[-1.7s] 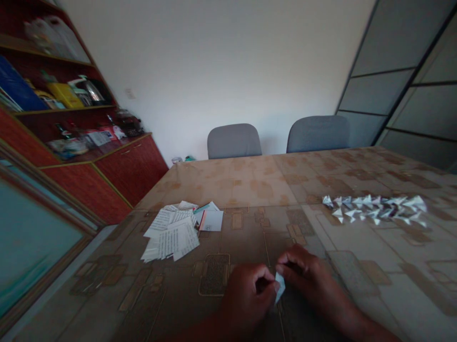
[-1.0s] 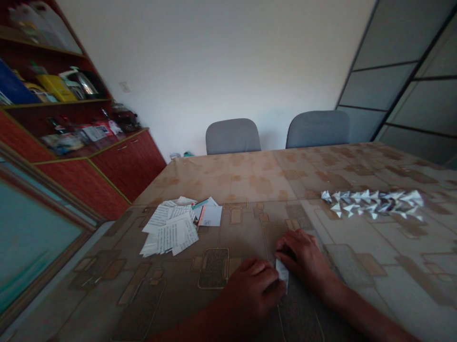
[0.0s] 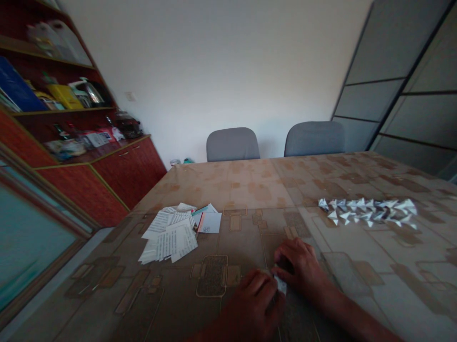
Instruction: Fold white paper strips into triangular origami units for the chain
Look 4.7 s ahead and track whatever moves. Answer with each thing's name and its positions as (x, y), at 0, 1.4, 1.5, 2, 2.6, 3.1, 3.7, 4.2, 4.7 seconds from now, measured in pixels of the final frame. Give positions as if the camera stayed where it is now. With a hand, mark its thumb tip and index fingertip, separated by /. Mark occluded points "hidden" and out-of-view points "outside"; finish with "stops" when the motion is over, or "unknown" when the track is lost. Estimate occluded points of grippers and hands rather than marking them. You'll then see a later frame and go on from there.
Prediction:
small folded white paper piece: (281, 283) (280, 279) (279, 278) (279, 280) (279, 281) (278, 279) (280, 281) (276, 280) (272, 275)
left hand: (283, 299)/(284, 299) (279, 305)/(284, 300) (280, 309)/(284, 299) (276, 333)/(281, 302) outside/(283, 303) (274, 321)/(278, 294) (279, 315)/(275, 297) (275, 294)/(271, 286) (262, 274)/(266, 281)
right hand: (277, 263)/(279, 266) (282, 264)/(280, 266) (284, 272)/(278, 265) (283, 286)/(277, 265) (282, 284)/(276, 267) (284, 276)/(278, 267) (281, 265)/(282, 272) (285, 281)/(279, 278) (276, 274)/(275, 275)

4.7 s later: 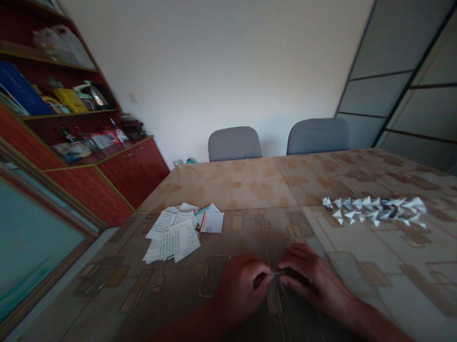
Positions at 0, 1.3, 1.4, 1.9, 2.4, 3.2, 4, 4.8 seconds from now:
left hand: (265, 275)/(269, 281) (267, 278)/(273, 279) (265, 281)/(271, 279) (268, 281)/(269, 281) (267, 279)/(269, 281) (269, 274)/(265, 281) (273, 279)/(273, 279) (278, 283)/(271, 285)
right hand: (279, 275)/(278, 275) (282, 273)/(278, 275) (281, 274)/(277, 277) (279, 272)/(278, 279) (280, 276)/(277, 280) (283, 274)/(285, 284) (286, 275)/(286, 281) (286, 272)/(294, 287)

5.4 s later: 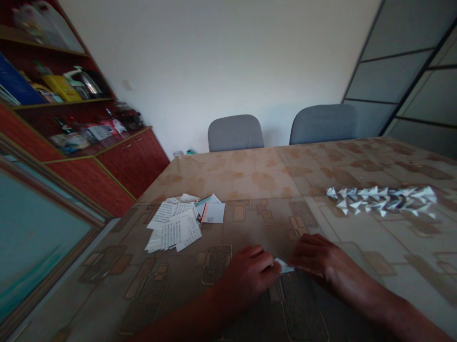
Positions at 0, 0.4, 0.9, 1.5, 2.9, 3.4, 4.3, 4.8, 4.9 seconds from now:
small folded white paper piece: (283, 266) (283, 267) (282, 267) (282, 267) (280, 267) (277, 269) (277, 254) (277, 259) (276, 259)
left hand: (278, 270)/(276, 269) (278, 271)/(275, 270) (278, 266)/(274, 269) (279, 272)/(272, 272) (272, 275)/(274, 267) (272, 274)/(274, 274) (277, 258)/(273, 260) (280, 260)/(277, 258) (280, 261)/(275, 259)
right hand: (288, 267)/(293, 280) (287, 268)/(292, 277) (287, 266)/(292, 275) (288, 271)/(299, 284) (290, 263)/(291, 267) (284, 263)/(283, 266) (285, 253)/(282, 260) (280, 256)/(281, 264) (280, 256)/(282, 266)

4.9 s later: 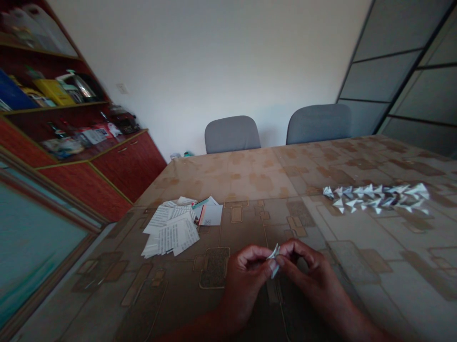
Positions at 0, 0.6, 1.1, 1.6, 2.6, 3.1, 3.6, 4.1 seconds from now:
small folded white paper piece: (274, 260) (275, 263) (276, 263) (276, 262) (274, 256) (274, 258) (273, 269) (273, 272)
left hand: (278, 262)/(274, 260) (277, 264)/(273, 265) (282, 261)/(283, 265) (283, 259)/(276, 269) (281, 258)/(274, 269) (269, 259)/(272, 264) (275, 270)/(264, 277) (274, 279)/(266, 279)
right hand: (278, 258)/(280, 267) (277, 257)/(279, 261) (280, 251)/(282, 264) (280, 248)/(280, 265) (285, 247)/(283, 258) (285, 256)/(284, 263) (278, 272)/(281, 276) (278, 273)/(281, 274)

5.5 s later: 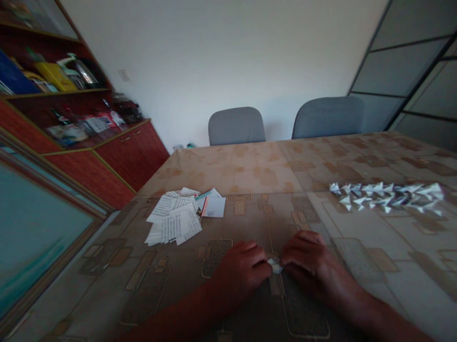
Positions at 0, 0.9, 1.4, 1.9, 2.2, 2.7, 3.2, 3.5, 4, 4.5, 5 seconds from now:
left hand: (272, 271)/(267, 272) (276, 272)/(272, 270) (275, 270)/(268, 275) (269, 272)/(264, 276) (252, 263)/(254, 261) (268, 268)/(263, 269) (265, 264)/(262, 268) (259, 258)/(259, 266) (256, 258)/(258, 265) (256, 264)/(259, 265) (261, 259)/(260, 264)
right hand: (283, 261)/(286, 270) (286, 257)/(287, 259) (287, 259)/(287, 263) (288, 258)/(289, 261) (287, 258)/(288, 260) (284, 255)/(283, 264) (278, 263)/(282, 273) (277, 257)/(283, 271) (274, 262)/(274, 267) (276, 265)/(273, 267) (276, 259)/(275, 265)

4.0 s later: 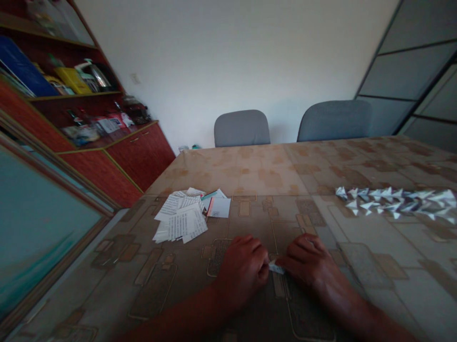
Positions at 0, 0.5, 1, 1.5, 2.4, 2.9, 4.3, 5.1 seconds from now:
small folded white paper piece: (276, 267) (275, 266) (276, 265) (274, 264) (275, 259) (275, 260) (277, 253) (276, 251)
left hand: (260, 259)/(262, 267) (260, 265)/(263, 266) (266, 261)/(265, 265) (258, 259)/(261, 264) (278, 261)/(278, 260) (277, 258)/(280, 260) (271, 243)/(276, 250) (272, 243)/(270, 248)
right hand: (279, 264)/(279, 269) (281, 267)/(277, 269) (281, 261)/(279, 267) (281, 259)/(285, 272) (286, 259)/(284, 265) (287, 259)/(284, 265) (285, 253)/(286, 245) (288, 252)/(287, 251)

